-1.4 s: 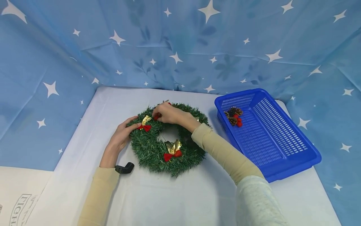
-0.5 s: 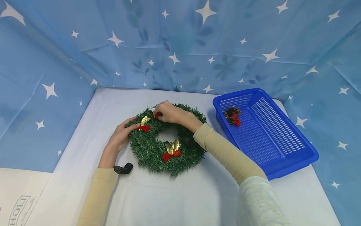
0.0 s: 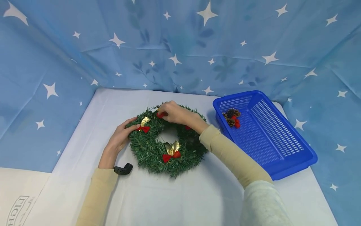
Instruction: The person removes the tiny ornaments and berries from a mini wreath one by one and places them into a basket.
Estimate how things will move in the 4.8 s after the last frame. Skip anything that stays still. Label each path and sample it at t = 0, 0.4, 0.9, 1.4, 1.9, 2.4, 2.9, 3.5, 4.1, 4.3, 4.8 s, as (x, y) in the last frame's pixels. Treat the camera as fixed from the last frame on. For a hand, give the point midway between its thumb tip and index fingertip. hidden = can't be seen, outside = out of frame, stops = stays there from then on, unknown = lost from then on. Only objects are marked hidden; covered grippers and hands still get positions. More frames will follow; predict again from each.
small red berry ornament: (161, 116) (168, 114) (179, 113) (188, 111) (199, 107) (209, 106) (222, 107) (231, 111) (232, 114) (232, 114) hidden
right hand: (162, 117) (169, 116) (179, 114) (189, 113) (200, 110) (211, 108) (224, 107) (233, 112) stops

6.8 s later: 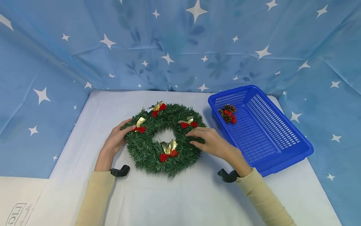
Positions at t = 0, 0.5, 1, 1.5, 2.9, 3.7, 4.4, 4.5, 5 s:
small red berry ornament: (174, 153) (174, 153) (173, 154) (174, 153) (199, 134) (214, 118) (224, 110) stops
right hand: (191, 140) (181, 152) (175, 156) (176, 155) (202, 136) (218, 119) (228, 108) stops

